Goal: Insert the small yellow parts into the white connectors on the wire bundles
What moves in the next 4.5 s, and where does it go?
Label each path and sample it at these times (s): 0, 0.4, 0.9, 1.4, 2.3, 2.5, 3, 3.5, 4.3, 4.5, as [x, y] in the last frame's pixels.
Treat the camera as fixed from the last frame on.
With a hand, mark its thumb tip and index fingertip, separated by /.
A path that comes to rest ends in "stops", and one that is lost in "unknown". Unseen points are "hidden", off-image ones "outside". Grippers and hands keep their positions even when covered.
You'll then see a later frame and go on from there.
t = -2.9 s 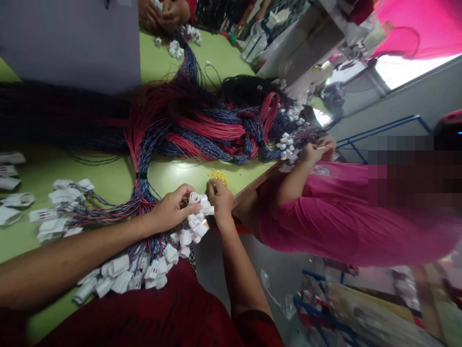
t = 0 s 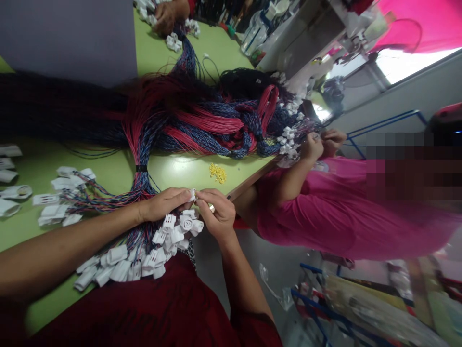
left hand: [194, 191]/[186, 209] [195, 193]/[185, 210] [193, 194]/[186, 203] [195, 205]/[193, 204] [195, 203]/[194, 203] [194, 207]/[194, 206] [196, 210]/[191, 210] [195, 211]/[191, 210] [194, 209]/[190, 210] [194, 203]/[189, 206]
right hand: [200, 200]/[192, 195] [200, 205]/[191, 197] [201, 197]/[194, 191] [214, 190]/[211, 185] [211, 182]/[209, 187] [207, 188]/[206, 192] [203, 200]/[202, 205] [202, 204]/[199, 207] [200, 212]/[192, 206] [200, 206]/[191, 202]

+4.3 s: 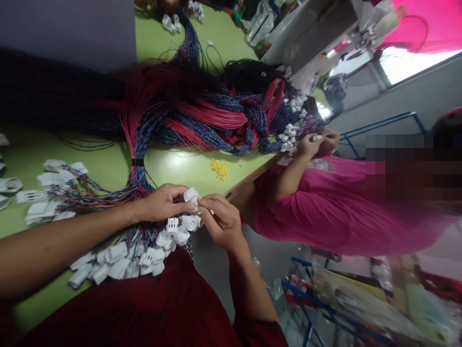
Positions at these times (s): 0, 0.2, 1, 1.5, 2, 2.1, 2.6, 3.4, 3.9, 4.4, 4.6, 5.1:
bunch of white connectors on wires: [191, 200] [189, 196] [192, 195] [189, 191] [189, 194] [189, 194] [189, 193] [188, 186] [188, 188] [184, 184] [183, 183] [182, 187]
left hand: [196, 206]/[191, 207] [196, 200]/[190, 203] [199, 206]/[194, 200] [197, 201]/[192, 198] [195, 205]/[192, 204] [196, 205]/[192, 203] [196, 202]/[191, 201] [193, 194]/[188, 196] [198, 202]/[188, 200] [195, 194]/[183, 200] [195, 192]/[183, 200] [194, 198]/[186, 198]
right hand: [202, 209]/[194, 203] [202, 203]/[193, 199] [224, 184]/[221, 181] [215, 185]/[215, 189] [205, 196]/[205, 201] [204, 195]/[204, 199] [201, 191]/[203, 193] [206, 202]/[206, 193] [226, 186]/[222, 184] [225, 187]/[221, 184] [221, 186]/[220, 183] [217, 189]/[214, 191]

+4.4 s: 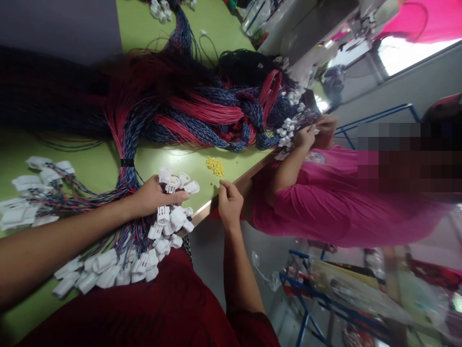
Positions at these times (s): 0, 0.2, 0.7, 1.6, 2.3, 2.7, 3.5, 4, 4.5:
left hand: [189, 195]/[177, 201] [188, 192]/[176, 201] [188, 199]/[179, 199] [190, 203]/[186, 202] [188, 203]/[178, 205] [188, 199]/[176, 203] [186, 186]/[183, 188] [188, 199]/[183, 197] [191, 194]/[187, 188]
right hand: [221, 186]/[217, 182] [217, 185]/[216, 182] [212, 188]/[210, 190] [199, 193]/[199, 192] [195, 193]/[198, 193] [197, 198]/[198, 191] [187, 209]/[191, 184] [203, 191]/[199, 198] [222, 179]/[220, 180]

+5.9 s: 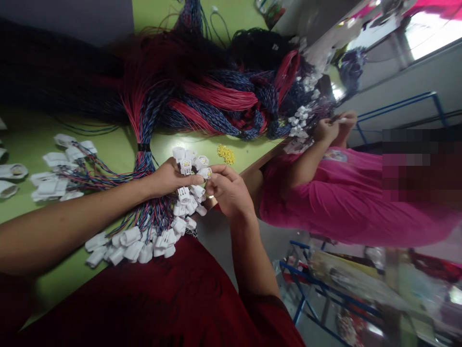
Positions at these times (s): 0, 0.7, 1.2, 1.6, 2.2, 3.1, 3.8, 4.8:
right hand: [211, 173]/[211, 171] [198, 191]/[201, 187] [231, 166]/[227, 162] [229, 168]/[225, 162] [222, 167]/[215, 170] [227, 170]/[224, 167] [209, 178]/[208, 179] [210, 184]/[202, 178]

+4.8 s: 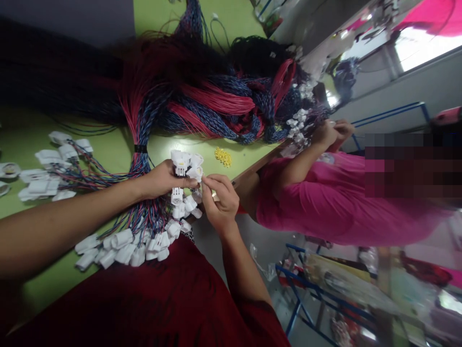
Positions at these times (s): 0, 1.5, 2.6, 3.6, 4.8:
right hand: [206, 186]/[199, 180] [223, 165]/[219, 166] [211, 186]/[202, 182] [203, 191]/[198, 181] [217, 164]/[214, 167]

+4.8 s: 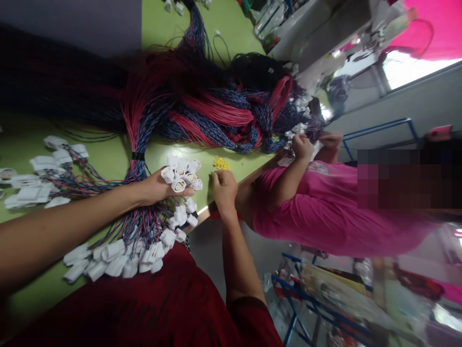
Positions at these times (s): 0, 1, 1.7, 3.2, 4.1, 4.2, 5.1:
right hand: [214, 174]/[212, 176] [200, 182]/[204, 188] [200, 184]/[202, 188] [196, 201]/[193, 195] [216, 170]/[214, 171] [217, 173]/[215, 174] [206, 193]/[198, 193]

